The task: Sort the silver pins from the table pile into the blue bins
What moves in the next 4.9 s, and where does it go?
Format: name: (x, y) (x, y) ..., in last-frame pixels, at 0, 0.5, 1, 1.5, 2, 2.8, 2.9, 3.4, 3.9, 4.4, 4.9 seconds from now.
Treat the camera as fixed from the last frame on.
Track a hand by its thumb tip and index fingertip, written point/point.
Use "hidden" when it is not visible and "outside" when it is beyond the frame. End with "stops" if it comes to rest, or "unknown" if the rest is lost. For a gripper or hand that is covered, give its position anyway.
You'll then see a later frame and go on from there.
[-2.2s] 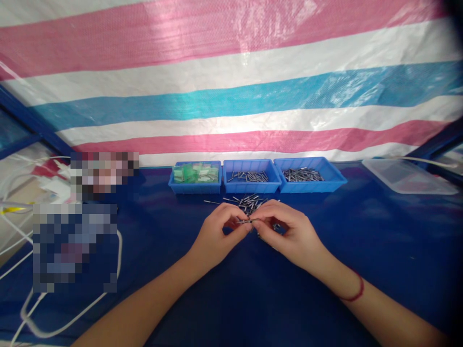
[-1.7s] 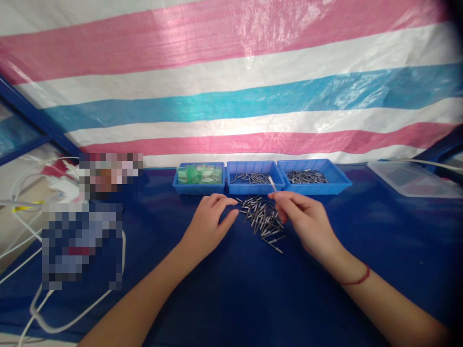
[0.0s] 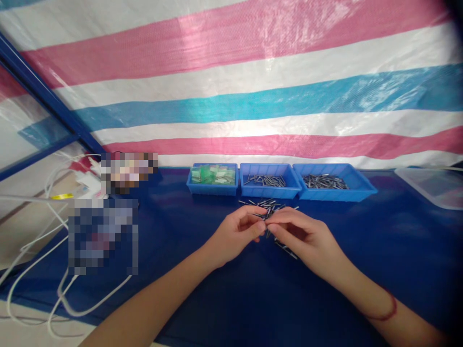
silver pin: (265, 222) (271, 223) (270, 223) (270, 225) (275, 213) hidden hidden hidden hidden hidden hidden
silver pin: hidden hidden hidden hidden hidden hidden hidden hidden (266, 220) (269, 225) (272, 227)
left hand: (270, 226)/(267, 215) (274, 229)/(273, 231) (275, 230)/(274, 231) (275, 231)/(272, 228) (267, 228)/(265, 221) (261, 236)/(270, 228) (260, 235)/(268, 230) (257, 230)/(265, 227) (268, 228)/(268, 216) (274, 233)/(272, 233) (276, 235)/(274, 235)
right hand: (271, 228)/(266, 228) (277, 223)/(273, 220) (275, 226)/(272, 224) (277, 228)/(271, 227) (281, 214)/(275, 217) (325, 185)/(321, 187) (321, 186)/(316, 189) (293, 200)/(290, 206) (271, 227)/(266, 222) (270, 227)/(266, 226) (275, 231)/(272, 231)

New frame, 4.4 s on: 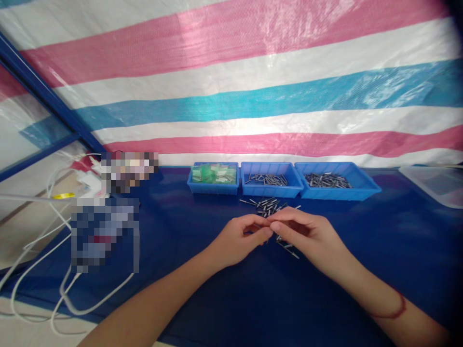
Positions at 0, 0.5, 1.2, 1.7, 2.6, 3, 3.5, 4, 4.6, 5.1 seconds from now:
silver pin: (271, 225) (274, 227) (321, 176) hidden hidden hidden hidden hidden hidden hidden
left hand: (276, 232)/(274, 232) (278, 234)/(275, 234) (270, 238)/(272, 226) (271, 244)/(274, 235) (258, 237)/(263, 235) (260, 236)/(260, 235) (267, 226)/(270, 228) (275, 231)/(275, 231) (282, 235)/(280, 237) (273, 234)/(269, 222)
right hand: (272, 227)/(268, 225) (277, 230)/(274, 231) (322, 185)/(316, 188) (322, 187)/(316, 185) (290, 203)/(287, 206) (286, 206)/(283, 211) (271, 230)/(265, 222) (275, 228)/(273, 226) (277, 234)/(275, 235) (273, 226)/(271, 231)

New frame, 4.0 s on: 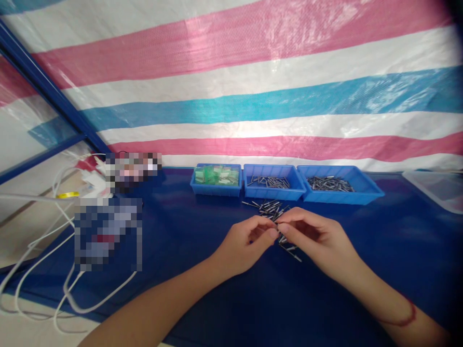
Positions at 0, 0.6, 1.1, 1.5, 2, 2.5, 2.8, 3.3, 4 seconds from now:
silver pin: (277, 227) (276, 230) (273, 223) (337, 178) hidden hidden hidden hidden hidden
left hand: (278, 232)/(278, 233) (285, 237)/(283, 239) (276, 235)/(272, 223) (271, 245)/(276, 229) (270, 242)/(273, 239) (261, 233)/(262, 227) (259, 231)/(261, 228) (261, 221)/(267, 224) (276, 235)/(278, 236)
right hand: (279, 229)/(276, 228) (280, 235)/(279, 237) (277, 228)/(274, 232) (335, 183)/(331, 188) (320, 191)/(316, 193) (294, 207)/(291, 212) (280, 231)/(274, 228) (275, 230)/(269, 229) (276, 231)/(276, 233)

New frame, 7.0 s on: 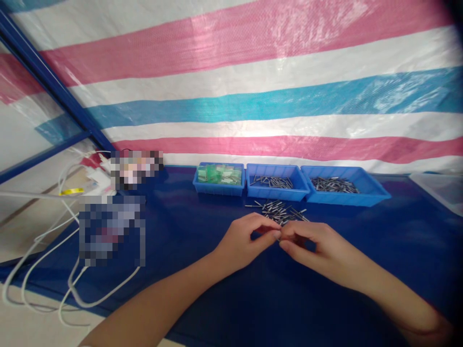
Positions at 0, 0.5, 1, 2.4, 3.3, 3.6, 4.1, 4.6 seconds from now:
left hand: (280, 235)/(281, 229) (277, 232)/(280, 232) (273, 225)/(275, 226) (266, 228)/(263, 214) (267, 222)/(266, 229) (273, 222)/(271, 230) (278, 229)/(278, 228) (270, 225)/(269, 222)
right hand: (283, 241)/(292, 252) (278, 235)/(276, 244) (274, 234)/(268, 237) (348, 178)/(338, 188) (276, 227)/(270, 223) (277, 225)/(271, 224) (279, 226)/(276, 228) (277, 225)/(271, 224)

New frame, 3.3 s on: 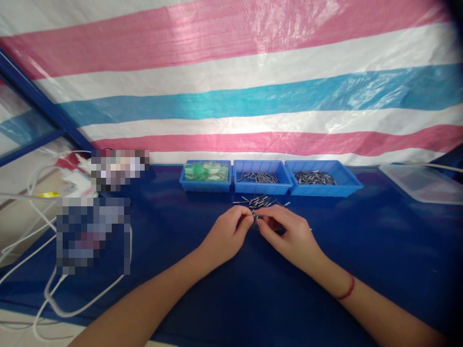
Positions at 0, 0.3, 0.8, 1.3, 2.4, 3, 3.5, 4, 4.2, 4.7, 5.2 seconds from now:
left hand: (251, 218)/(252, 224) (257, 218)/(256, 225) (261, 224)/(263, 223) (255, 221)/(254, 218) (250, 224)/(250, 216) (246, 217)/(245, 219) (257, 231)/(253, 220) (252, 224)/(253, 221) (251, 223)/(251, 221) (268, 249)/(257, 205) (263, 240)/(257, 206)
right hand: (261, 222)/(255, 219) (261, 220)/(256, 219) (262, 221)/(260, 223) (261, 219)/(255, 219) (283, 201)/(282, 201) (266, 214)/(262, 212) (263, 219)/(259, 219) (267, 222)/(260, 221) (264, 220)/(260, 221) (286, 243)/(283, 213) (298, 232)/(294, 237)

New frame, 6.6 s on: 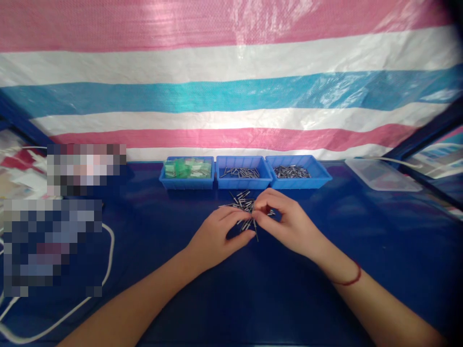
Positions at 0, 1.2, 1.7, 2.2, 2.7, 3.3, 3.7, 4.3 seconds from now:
silver pin: (252, 213) (244, 218) (239, 215) (295, 171) hidden hidden hidden hidden
left hand: (251, 233)/(252, 220) (246, 222)/(243, 222) (242, 221)/(236, 212) (233, 221)/(237, 210) (231, 221)/(227, 222) (236, 216)/(235, 208) (236, 215)/(235, 216) (235, 215)/(237, 215)
right hand: (259, 212)/(261, 219) (249, 220)/(245, 220) (245, 217)/(243, 222) (293, 168)/(288, 173) (262, 196)/(258, 200) (241, 223)/(236, 228) (242, 220)/(240, 226) (246, 217)/(246, 218)

